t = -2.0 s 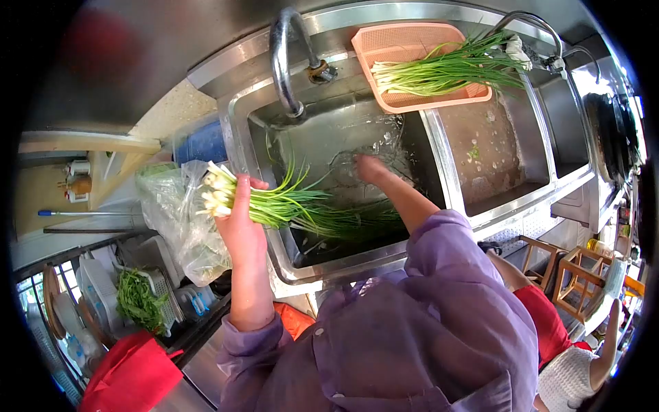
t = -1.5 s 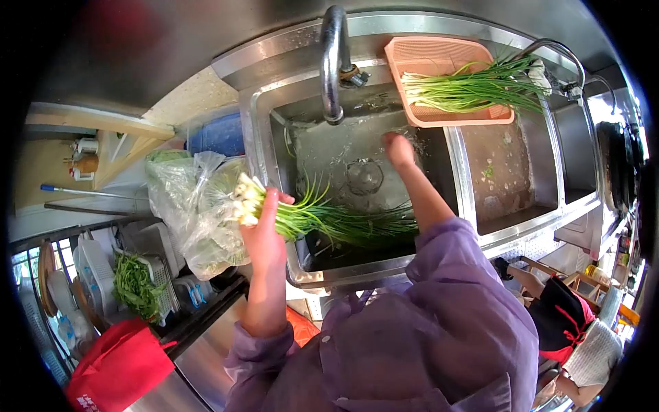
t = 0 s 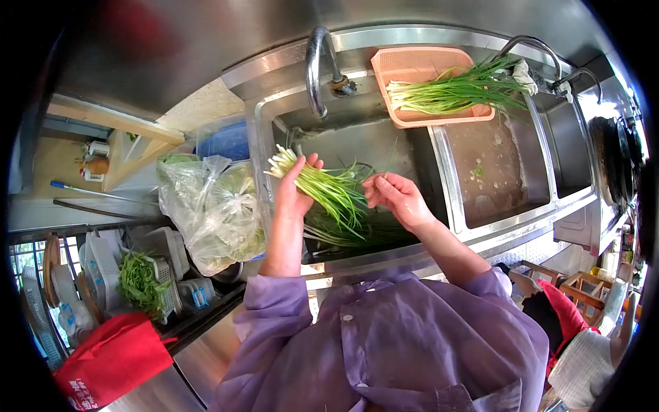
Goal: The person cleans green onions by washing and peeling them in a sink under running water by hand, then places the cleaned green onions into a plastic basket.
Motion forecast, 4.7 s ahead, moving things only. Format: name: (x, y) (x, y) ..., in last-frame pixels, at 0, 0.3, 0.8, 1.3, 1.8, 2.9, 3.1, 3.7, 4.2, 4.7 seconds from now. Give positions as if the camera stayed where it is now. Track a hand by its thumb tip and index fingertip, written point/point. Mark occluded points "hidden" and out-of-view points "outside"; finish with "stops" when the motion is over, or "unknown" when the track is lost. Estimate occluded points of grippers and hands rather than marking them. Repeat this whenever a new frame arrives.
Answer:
large bunch of green onions: (321, 185) (290, 168) (261, 187) (279, 192) (318, 184) (323, 201) (318, 203) (295, 201) (286, 176) (274, 177)
left hand: (300, 157)/(305, 158) (273, 143)/(273, 136) (243, 169)/(243, 163) (271, 180)/(270, 173) (322, 161)/(317, 155) (328, 178)/(325, 168) (323, 180)/(321, 173) (291, 169)/(291, 164) (238, 138)/(240, 138) (218, 147)/(219, 148)
right hand: (382, 179)/(367, 184) (371, 170)/(370, 171) (364, 173)/(369, 171) (350, 169)/(359, 167) (350, 150)/(343, 158) (349, 127)/(341, 129) (360, 134)/(364, 132) (339, 125)/(344, 126) (311, 196)/(305, 194) (334, 195)/(331, 202)

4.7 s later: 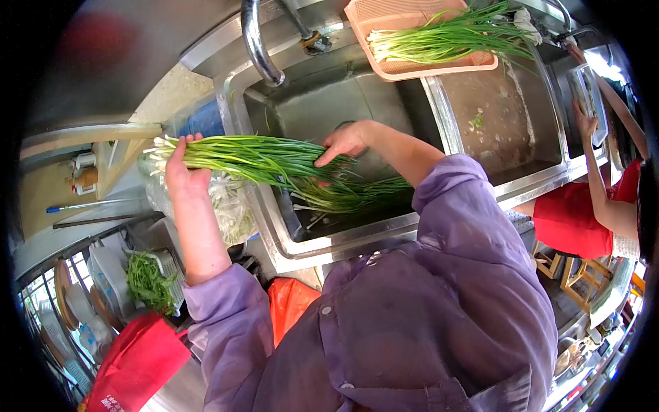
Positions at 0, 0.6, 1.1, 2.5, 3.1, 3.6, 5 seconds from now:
large bunch of green onions: (247, 158) (242, 172) (236, 175) (191, 182) (207, 183) (215, 187) (289, 168)
few green onion stalks: hidden hidden hidden hidden (349, 135) (357, 125) (311, 146)
left hand: (182, 138)/(184, 139) (182, 166)/(187, 164) (177, 172)/(181, 171) (128, 188)/(131, 180) (147, 187)/(150, 179) (168, 186)/(171, 178) (270, 138)/(267, 128)
right hand: (318, 166)/(317, 173) (351, 147)/(349, 144) (324, 178)/(318, 171) (297, 164)/(300, 157) (331, 128)/(340, 127) (340, 108)/(339, 109) (306, 140)/(305, 136)

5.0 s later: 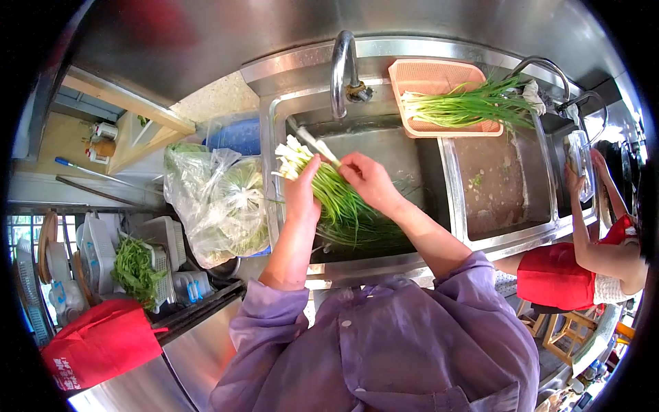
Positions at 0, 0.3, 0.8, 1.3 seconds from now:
large bunch of green onions: (326, 188) (329, 191) (306, 168) (295, 179)
left hand: (318, 159)/(315, 152) (317, 161)/(316, 155) (278, 138)/(281, 141) (208, 135)/(212, 140)
right hand: (345, 169)/(345, 166) (352, 163)/(350, 160) (314, 196)/(304, 160) (344, 171)/(324, 200)

